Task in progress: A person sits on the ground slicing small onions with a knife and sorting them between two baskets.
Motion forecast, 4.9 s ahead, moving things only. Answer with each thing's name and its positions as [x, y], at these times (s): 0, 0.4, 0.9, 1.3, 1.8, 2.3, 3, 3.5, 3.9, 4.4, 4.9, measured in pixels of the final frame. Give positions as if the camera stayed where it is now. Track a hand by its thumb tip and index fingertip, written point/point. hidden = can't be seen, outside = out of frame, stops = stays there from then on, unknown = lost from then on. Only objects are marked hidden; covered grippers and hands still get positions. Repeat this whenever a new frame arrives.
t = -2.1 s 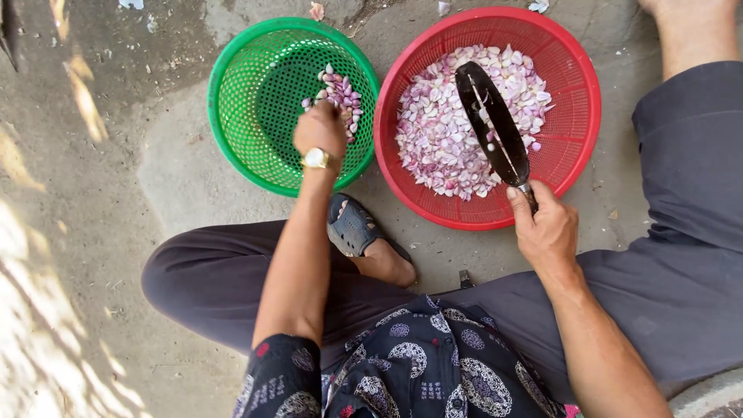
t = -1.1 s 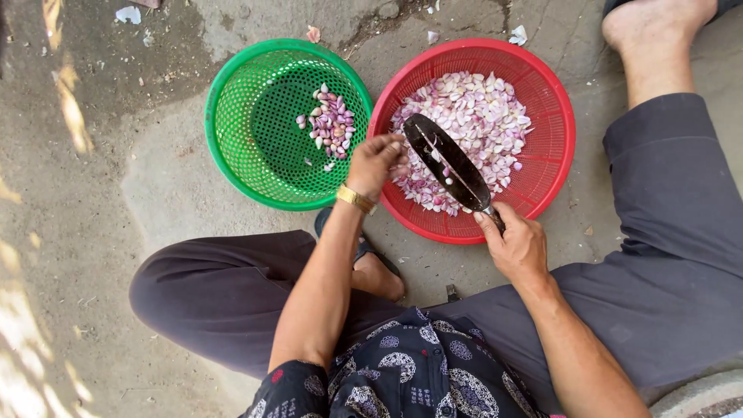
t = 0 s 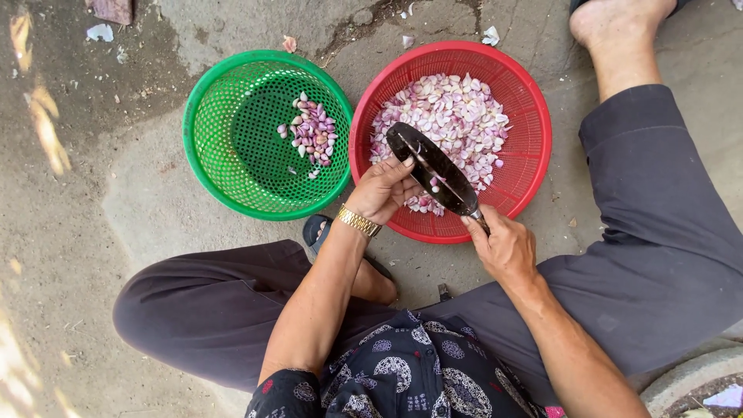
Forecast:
dark wide-bladed slicing knife: [438, 174] [466, 147] [457, 150] [457, 152] [432, 176] [439, 170] [448, 158] [441, 164] [453, 153] [450, 155] [431, 179]
left hand: [411, 161]/[418, 158] [416, 171]/[413, 153] [328, 162]/[326, 160] [329, 138]/[335, 142] [383, 144]/[405, 152] [402, 151]/[420, 158] [424, 164]/[437, 168] [421, 153]/[427, 155] [329, 156]/[328, 154] [333, 147]/[334, 150] [372, 139]/[397, 147]
right hand: [467, 220]/[474, 212] [483, 201]/[495, 196] [480, 202]/[489, 200] [478, 203]/[481, 202] [462, 222]/[473, 211] [467, 215]/[474, 211] [473, 206]/[481, 203] [468, 213]/[474, 211] [476, 204]/[481, 205] [473, 204]/[475, 206] [462, 217]/[470, 212]

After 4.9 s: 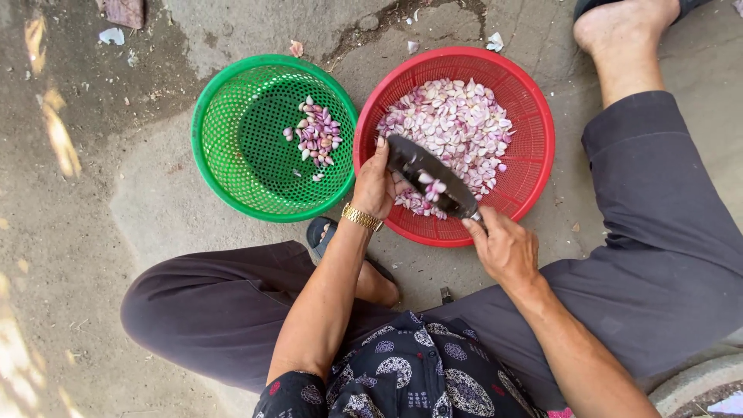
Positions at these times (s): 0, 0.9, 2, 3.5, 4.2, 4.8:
dark wide-bladed slicing knife: [438, 181] [442, 175] [452, 162] [462, 160] [465, 152] [431, 184]
left hand: [380, 141]/[404, 149] [369, 146]/[416, 150] [432, 170]/[443, 178] [436, 159]/[432, 153] [335, 150]/[332, 143] [379, 141]/[403, 145]
right hand: [468, 220]/[476, 215] [471, 220]/[478, 222] [477, 209]/[483, 211] [482, 211]/[494, 207] [490, 206]/[494, 205] [464, 226]/[472, 221]

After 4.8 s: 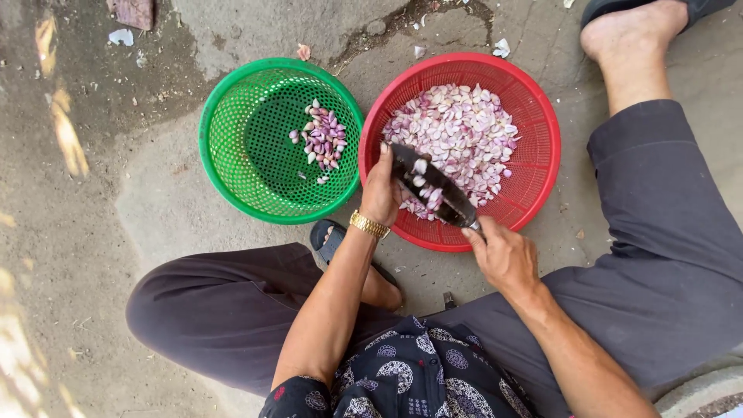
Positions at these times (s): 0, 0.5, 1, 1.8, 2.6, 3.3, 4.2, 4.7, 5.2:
dark wide-bladed slicing knife: [435, 189] [437, 193] [445, 185] [449, 185] [469, 159] [457, 165] [447, 175] [445, 179] [450, 172]
left hand: [384, 146]/[408, 150] [410, 157]/[421, 160] [420, 161]/[426, 165] [425, 168]/[434, 175] [348, 139]/[351, 130] [337, 164]/[336, 153] [384, 143]/[402, 148] [414, 163]/[421, 168] [424, 163]/[434, 174]
right hand: [468, 232]/[477, 227] [468, 237]/[476, 239] [472, 231]/[481, 231] [476, 231]/[485, 233] [490, 209]/[497, 212] [480, 213]/[489, 214] [474, 221]/[483, 217] stops

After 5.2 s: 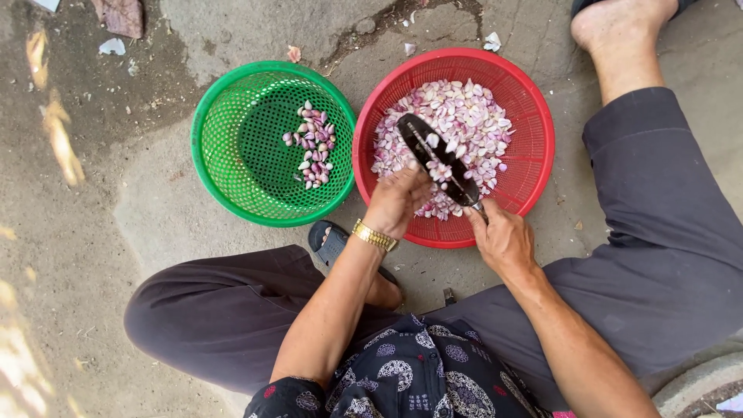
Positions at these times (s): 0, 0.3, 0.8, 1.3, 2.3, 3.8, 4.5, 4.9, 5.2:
dark wide-bladed slicing knife: [442, 166] [434, 177] [455, 163] [448, 163] [457, 159] [441, 177] [442, 177] [457, 157] [462, 153]
left hand: [414, 159]/[425, 169] [402, 158]/[415, 163] [327, 139]/[324, 134] [317, 132]/[322, 132] [392, 154]/[401, 162] [414, 164]/[420, 174] [416, 163]/[422, 170] [423, 173]/[426, 170] [419, 172]/[419, 161]

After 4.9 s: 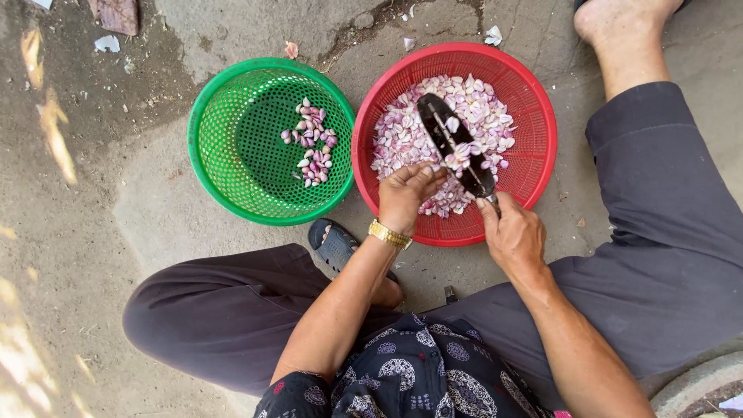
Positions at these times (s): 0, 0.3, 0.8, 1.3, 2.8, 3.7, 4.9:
dark wide-bladed slicing knife: [460, 152] [465, 148] [459, 151] [453, 153] [437, 174] [439, 172] [466, 145]
left hand: [426, 168]/[429, 165] [422, 167]/[421, 156] [317, 139]/[311, 131] [318, 130]/[328, 128] [406, 158]/[416, 166] [416, 159]/[424, 169] [299, 123]/[302, 125]
right hand: [482, 202]/[488, 208] [485, 200]/[493, 203] [485, 201]/[490, 208] [474, 203]/[480, 205] [467, 219]/[478, 219] [470, 217]/[478, 218] [490, 198]/[493, 194]

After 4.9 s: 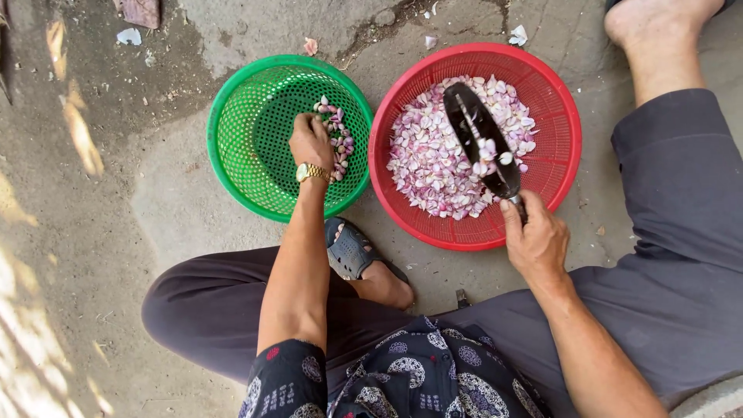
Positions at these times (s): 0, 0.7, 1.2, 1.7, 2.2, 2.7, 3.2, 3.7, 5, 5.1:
dark wide-bladed slicing knife: [485, 146] [462, 157] [455, 165] [451, 171] [474, 156] [469, 160] [448, 175] [448, 178] [468, 159] [466, 159]
left hand: [315, 118]/[317, 119] [428, 161]/[446, 165] [436, 158]/[444, 170] [425, 157]/[432, 162] [325, 143]/[323, 140] [319, 140]/[316, 140] [381, 136]/[412, 138] [406, 140]/[424, 146] [450, 171]/[454, 175] [448, 168]/[452, 170]
right hand: [508, 201]/[511, 197] [487, 207]/[494, 205] [485, 214]/[491, 209] [480, 219]/[488, 212] [497, 208]/[503, 207] [493, 210]/[499, 208] [479, 221]/[487, 209] [479, 227]/[488, 217] [492, 211]/[500, 208] [492, 210]/[497, 207]

